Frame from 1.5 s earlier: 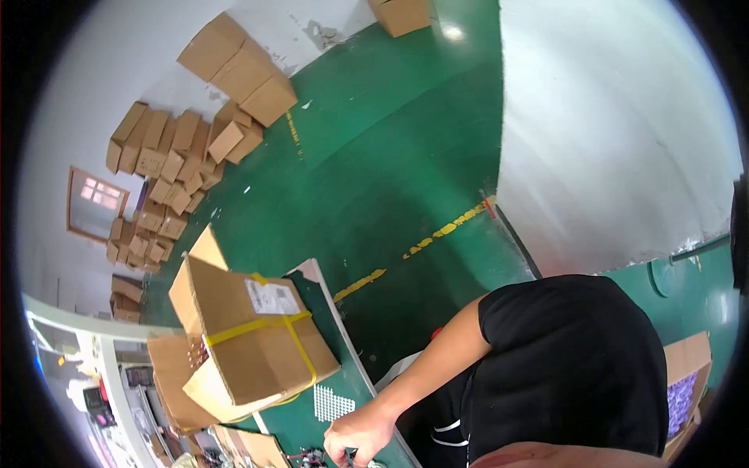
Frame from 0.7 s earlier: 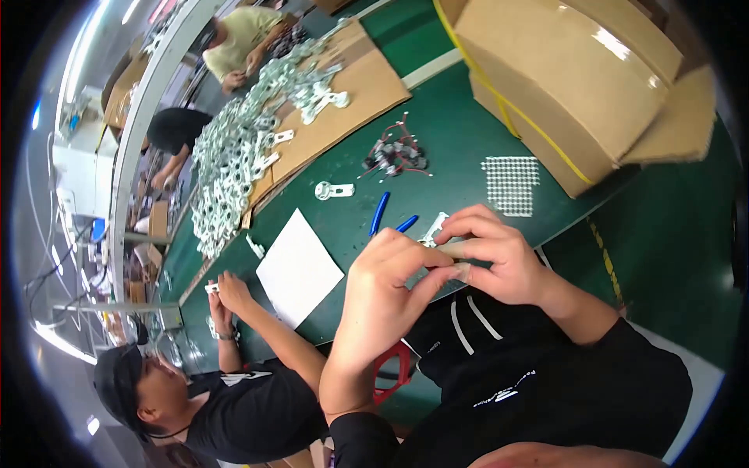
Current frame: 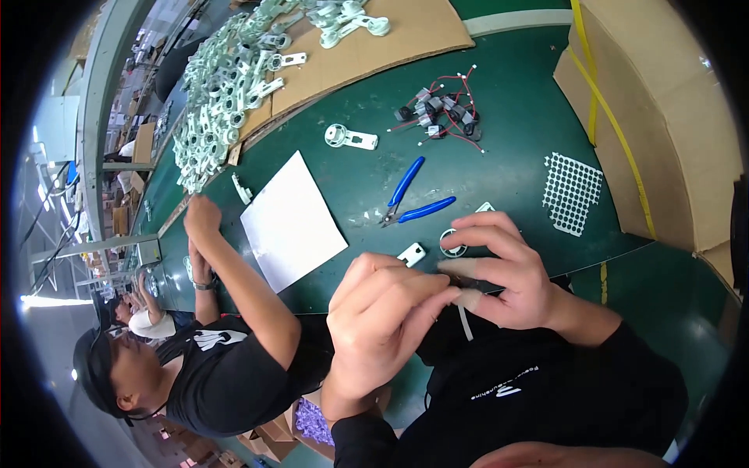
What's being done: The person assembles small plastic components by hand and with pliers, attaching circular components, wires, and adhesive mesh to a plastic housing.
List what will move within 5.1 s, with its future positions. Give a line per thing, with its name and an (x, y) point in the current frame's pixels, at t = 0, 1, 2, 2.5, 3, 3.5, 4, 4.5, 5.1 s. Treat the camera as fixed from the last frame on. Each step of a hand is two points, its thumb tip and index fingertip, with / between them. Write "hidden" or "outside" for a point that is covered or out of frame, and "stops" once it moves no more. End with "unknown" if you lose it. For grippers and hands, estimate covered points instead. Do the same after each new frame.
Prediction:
pale green plastic fan housing: (350, 138) (350, 138) (377, 139) (381, 263) (399, 272) (418, 257) (475, 242) (455, 246) (353, 237)
small black motor with red wires: (458, 282) (472, 280) (534, 231) (468, 258) (429, 277) hidden hidden hidden (392, 259)
left hand: (448, 293)/(442, 279) (479, 294)/(467, 284) (357, 143)/(362, 135) (393, 282)/(362, 235) (411, 291)/(395, 259) (431, 278)/(413, 248) (462, 268)/(457, 258) (438, 254)/(432, 252) (343, 261)/(327, 248)
right hand: (459, 292)/(451, 271) (465, 299)/(466, 281) (534, 241)/(542, 238) (475, 264)/(484, 258) (447, 280)/(456, 273) (450, 266)/(457, 263) (478, 259)/(475, 249) (462, 266)/(458, 251) (433, 270)/(428, 242)

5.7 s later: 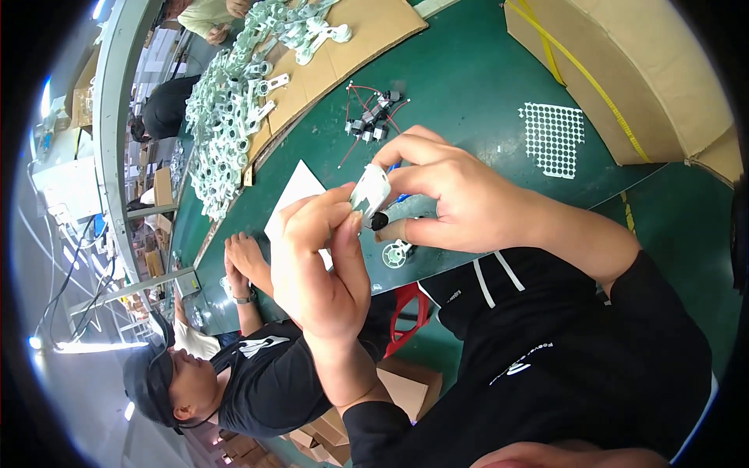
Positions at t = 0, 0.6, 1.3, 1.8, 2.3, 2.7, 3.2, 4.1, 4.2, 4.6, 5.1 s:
pale green plastic fan housing: (371, 193) (364, 203) (386, 241) (401, 242) (411, 241) (418, 243) (421, 249) (412, 260) (413, 259) (413, 263) (414, 238)
small black motor with red wires: (379, 220) (404, 219) (414, 225) (415, 223) (426, 220) (431, 220) (435, 230) (429, 244) (430, 244) (431, 248) (432, 222)
left hand: (346, 211)/(339, 207) (371, 219)/(327, 187) (386, 257)/(358, 228) (407, 258)/(371, 239) (426, 250)/(391, 241) (435, 252)/(400, 246) (433, 259)/(403, 252) (423, 272)/(390, 262) (423, 272)/(390, 261) (425, 274)/(393, 262) (426, 249)/(396, 238)
right hand: (393, 238)/(384, 208) (413, 234)/(414, 211) (425, 243)/(409, 218) (418, 207)/(402, 207) (421, 215)/(413, 212) (422, 218)/(417, 215) (437, 235)/(424, 220) (445, 255)/(427, 230) (443, 258)/(432, 234) (444, 257)/(439, 235) (434, 231)/(434, 216)

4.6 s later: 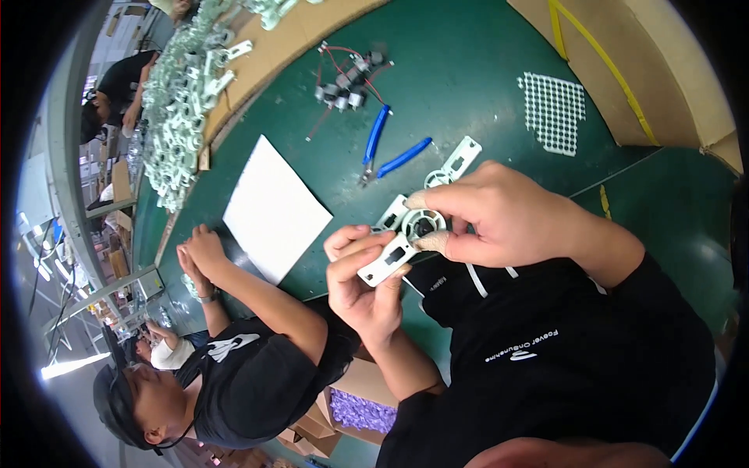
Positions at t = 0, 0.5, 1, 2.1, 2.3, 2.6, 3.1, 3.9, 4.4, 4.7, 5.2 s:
pale green plastic fan housing: (401, 247) (400, 218) (404, 208) (218, 149) (218, 149) (218, 149) (218, 149) hidden hidden hidden hidden
small black motor with red wires: (424, 228) (421, 199) (424, 188) hidden hidden hidden hidden hidden hidden hidden hidden
small black motor with red wires: hidden hidden hidden hidden hidden hidden hidden (339, 104) (323, 99) (288, 114) (406, 199)
left hand: (416, 259)/(378, 247) (415, 231)/(380, 218) (413, 221)/(386, 204) (373, 191)/(353, 165) (434, 198)/(428, 186) (444, 198)/(438, 184) (449, 203)/(442, 174) (321, 138)/(310, 136) (299, 102)/(293, 106) (260, 95)/(253, 95) (390, 212)/(381, 203)
right hand: (439, 239)/(432, 214) (425, 209)/(423, 192) (431, 196)/(432, 192) (456, 164)/(441, 164) (453, 175)/(441, 171) (447, 184)/(439, 180) (452, 185)/(452, 167) (479, 151)/(470, 128) (465, 169)/(455, 150) (450, 164)/(441, 145) (420, 206)/(411, 198)

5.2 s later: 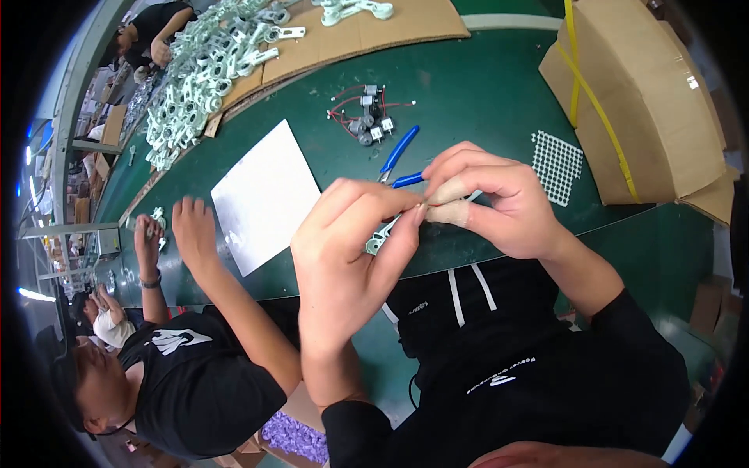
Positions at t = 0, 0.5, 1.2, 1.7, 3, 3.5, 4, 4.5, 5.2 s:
pale green plastic fan housing: (380, 236) (380, 236) (380, 224) (402, 220) (409, 223) (410, 223) (413, 233) (411, 233) (418, 237)
small black motor with red wires: (424, 211) (464, 224) (457, 206) (427, 228) (428, 233) (434, 236) (439, 238) (436, 243) (431, 240)
left hand: (415, 215)/(413, 203) (396, 265)/(355, 222) (384, 227)/(360, 196) (378, 224)/(363, 218) (400, 236)/(378, 217) (405, 237)/(381, 217) (404, 250)/(382, 230) (395, 250)/(372, 233) (400, 256)/(384, 247)
right hand: (440, 218)/(433, 208) (478, 225)/(480, 219) (467, 212)/(480, 209) (445, 233)/(454, 230) (442, 240)/(442, 231) (439, 244)/(443, 235) (454, 249)/(449, 228) (444, 253)/(452, 236) (440, 249)/(442, 230)

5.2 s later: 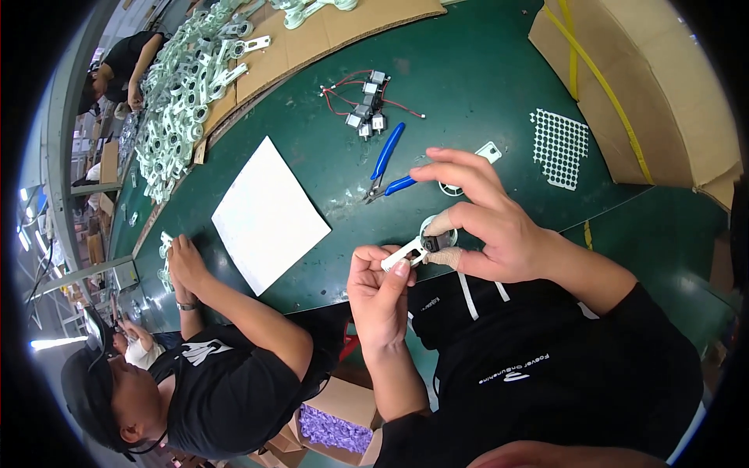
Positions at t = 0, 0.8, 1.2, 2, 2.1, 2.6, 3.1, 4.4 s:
pale green plastic fan housing: (415, 247) (431, 242) (443, 237) (433, 242) (436, 240) (432, 243) (431, 240) (266, 169)
small black motor with red wires: (433, 242) (439, 243) (451, 237) (452, 232) (455, 230) (454, 236) (451, 236) hidden
left hand: (403, 262)/(386, 254) (417, 272)/(391, 268) (427, 272)/(402, 267) (429, 265)/(405, 258) (428, 263)/(404, 257) (418, 260)/(396, 251) (419, 259)/(399, 251) (288, 216)/(250, 208)
right hand: (443, 252)/(442, 235) (449, 259)/(435, 195) (451, 256)/(441, 225) (449, 237)/(439, 230) (449, 233)/(438, 225) (457, 245)/(442, 227) (456, 240)/(441, 230) (483, 198)/(469, 179)

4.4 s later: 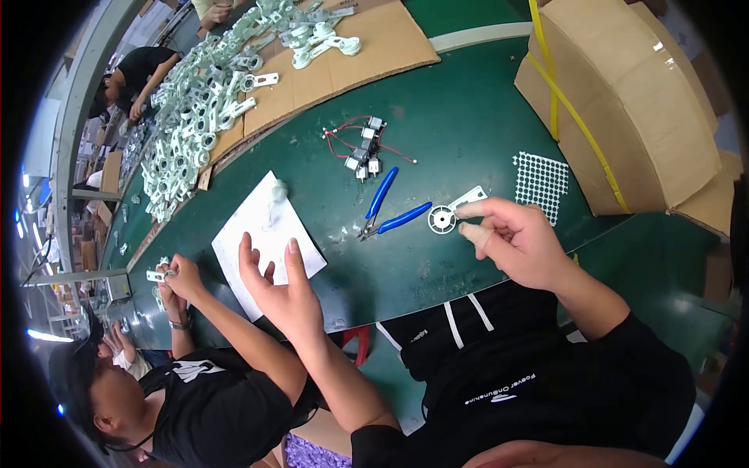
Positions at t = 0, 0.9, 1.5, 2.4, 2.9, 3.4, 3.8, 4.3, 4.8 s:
pale green plastic fan housing: (275, 199) (207, 197) (207, 197) hidden hidden hidden hidden hidden hidden
pale green plastic fan housing: (456, 209) (456, 209) (456, 209) (456, 209) (463, 206) (435, 225) (427, 237) (442, 241) (440, 243)
small black motor with red wires: hidden hidden (355, 128) (457, 229) (500, 197) (484, 227) (456, 247) (462, 249) hidden
left hand: (291, 245)/(256, 234) (372, 121)/(367, 121) (354, 113)/(343, 119) (449, 238)/(435, 236) (448, 230)/(438, 206) (429, 257)/(412, 222) (434, 266)/(430, 231) (453, 266)/(441, 240) (451, 267)/(439, 245)
right hand: (471, 235)/(458, 217) (495, 223)/(492, 223) (481, 219)/(479, 198) (464, 243)/(464, 233) (507, 207)/(510, 202) (492, 232)/(497, 225) (474, 250)/(481, 242) (474, 254)/(479, 247) (464, 255)/(467, 248)

